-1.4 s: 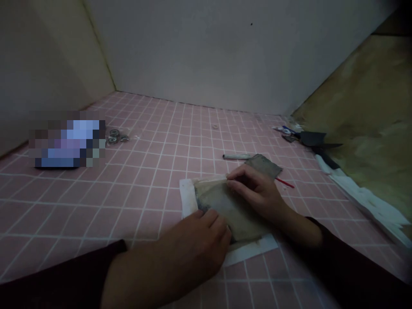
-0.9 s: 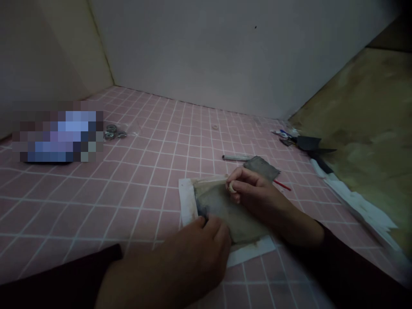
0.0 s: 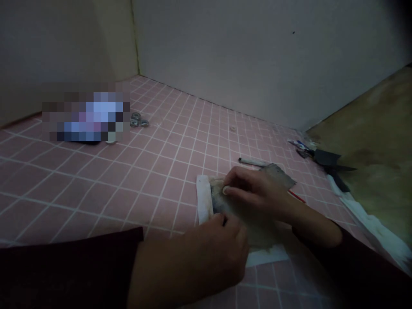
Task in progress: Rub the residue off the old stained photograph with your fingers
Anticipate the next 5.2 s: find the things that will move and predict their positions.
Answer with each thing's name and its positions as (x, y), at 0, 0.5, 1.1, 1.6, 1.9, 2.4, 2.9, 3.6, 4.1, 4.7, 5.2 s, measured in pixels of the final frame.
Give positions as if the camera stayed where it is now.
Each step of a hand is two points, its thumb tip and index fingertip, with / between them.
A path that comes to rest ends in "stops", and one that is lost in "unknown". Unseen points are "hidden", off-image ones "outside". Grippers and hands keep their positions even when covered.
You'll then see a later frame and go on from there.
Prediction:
small pale ring: (226, 191) (214, 195) (210, 195) (224, 186) (224, 186) (214, 196) (210, 192) (210, 190) (209, 184) (208, 184) (210, 190)
left hand: (231, 249)/(228, 246) (237, 251)/(232, 244) (233, 251)/(231, 240) (230, 251)/(227, 246) (232, 252)/(227, 247) (235, 252)/(233, 240) (234, 252)/(231, 242) (234, 252)/(230, 246) (235, 251)/(231, 245) (234, 250)/(228, 245) (232, 249)/(225, 247)
right hand: (227, 191)/(228, 191) (221, 195)/(222, 197) (212, 197)/(205, 201) (224, 184)/(226, 183) (223, 183)/(228, 186) (222, 204)/(224, 207) (216, 191)/(218, 195) (214, 189)/(217, 193) (215, 184)/(218, 188) (216, 184)/(216, 189) (216, 191)/(219, 196)

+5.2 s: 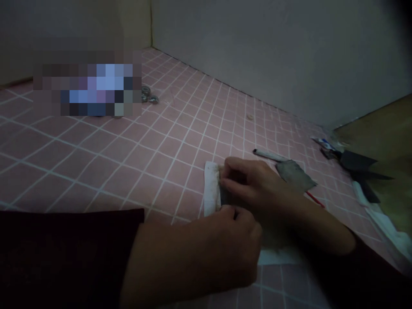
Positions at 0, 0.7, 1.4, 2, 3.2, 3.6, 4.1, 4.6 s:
small pale ring: (220, 179) (219, 177) (218, 174) (219, 174) (231, 168) (220, 177) (220, 172) (240, 167)
right hand: (226, 181)/(230, 187) (226, 181)/(229, 185) (227, 177)/(229, 181) (227, 176)/(229, 181) (232, 167)/(237, 169) (226, 177)/(229, 183) (227, 172)/(229, 178) (239, 163)/(243, 165)

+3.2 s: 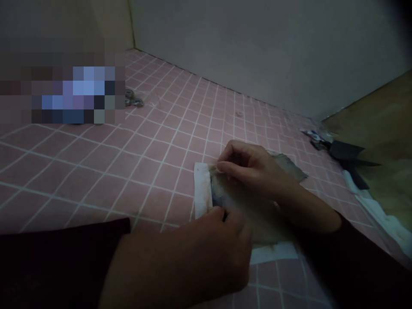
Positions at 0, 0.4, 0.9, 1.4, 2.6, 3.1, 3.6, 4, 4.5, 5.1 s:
small pale ring: (220, 168) (209, 178) (209, 173) (226, 167) (212, 184) (206, 170) (211, 184) (211, 184) (208, 172) (210, 185)
left hand: (229, 250)/(228, 246) (230, 247)/(229, 242) (233, 248)/(228, 245) (227, 253)/(219, 251) (233, 248)/(232, 241) (235, 247)/(229, 245) (232, 247)/(228, 245) (233, 247)/(230, 241) stops
right hand: (220, 167)/(225, 169) (216, 178)/(218, 183) (216, 172)/(218, 178) (225, 163)/(229, 165) (216, 184)/(221, 189) (215, 171)/(216, 175) (216, 183)/(221, 187) (215, 182)/(221, 187) (216, 174)/(218, 178) (215, 182)/(220, 188)

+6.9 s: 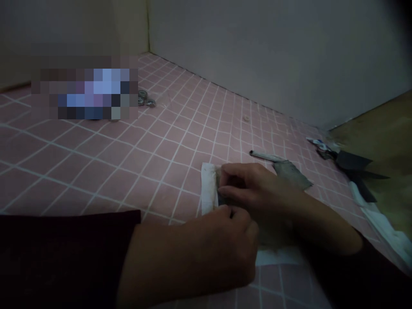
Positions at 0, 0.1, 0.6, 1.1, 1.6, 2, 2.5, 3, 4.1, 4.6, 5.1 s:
small pale ring: (218, 187) (216, 174) (216, 176) (216, 184) (215, 175) (216, 183) (214, 174) (215, 177) (217, 190) (214, 176) (231, 175)
right hand: (222, 186)/(227, 191) (223, 176)/(225, 180) (222, 178)/(225, 183) (221, 184)/(224, 190) (223, 178)/(225, 183) (221, 184)/(225, 189) (221, 177)/(223, 181) (221, 178)/(224, 184) (223, 190)/(226, 195) (223, 176)/(225, 182) (228, 170)/(234, 173)

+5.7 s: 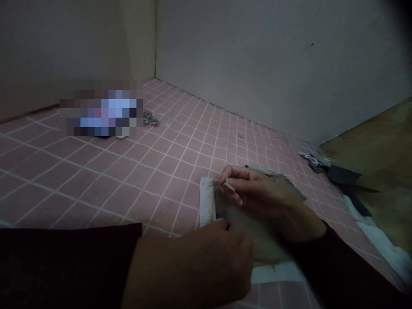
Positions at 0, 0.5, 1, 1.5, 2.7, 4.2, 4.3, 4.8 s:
small pale ring: (229, 185) (227, 189) (227, 194) (231, 192) hidden hidden hidden hidden
left hand: (237, 262)/(230, 261) (232, 262)/(226, 263) (232, 262)/(226, 264) (236, 262)/(229, 263) (231, 259)/(228, 258) (237, 257)/(235, 250) (242, 258)/(239, 249) (242, 256)/(240, 246)
right hand: (228, 182)/(228, 185) (229, 190)/(227, 188) (225, 194)/(224, 189) (231, 191)/(235, 191) (226, 185)/(229, 195) (224, 187)/(226, 196) (228, 191)/(232, 199) (226, 188)/(229, 197)

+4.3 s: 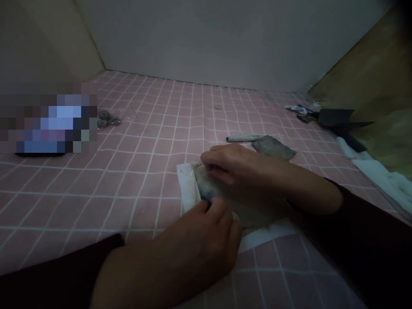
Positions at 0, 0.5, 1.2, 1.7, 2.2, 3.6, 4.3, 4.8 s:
left hand: (231, 233)/(229, 224) (231, 231)/(230, 222) (225, 233)/(226, 228) (222, 233)/(225, 228) (224, 236)/(225, 227) (227, 237)/(222, 231) (224, 237)/(223, 231) (225, 236)/(220, 236)
right hand: (207, 171)/(212, 179) (203, 169)/(207, 178) (203, 168)/(205, 176) (203, 174)/(210, 182) (207, 177)/(215, 181) (198, 177)/(200, 184) stops

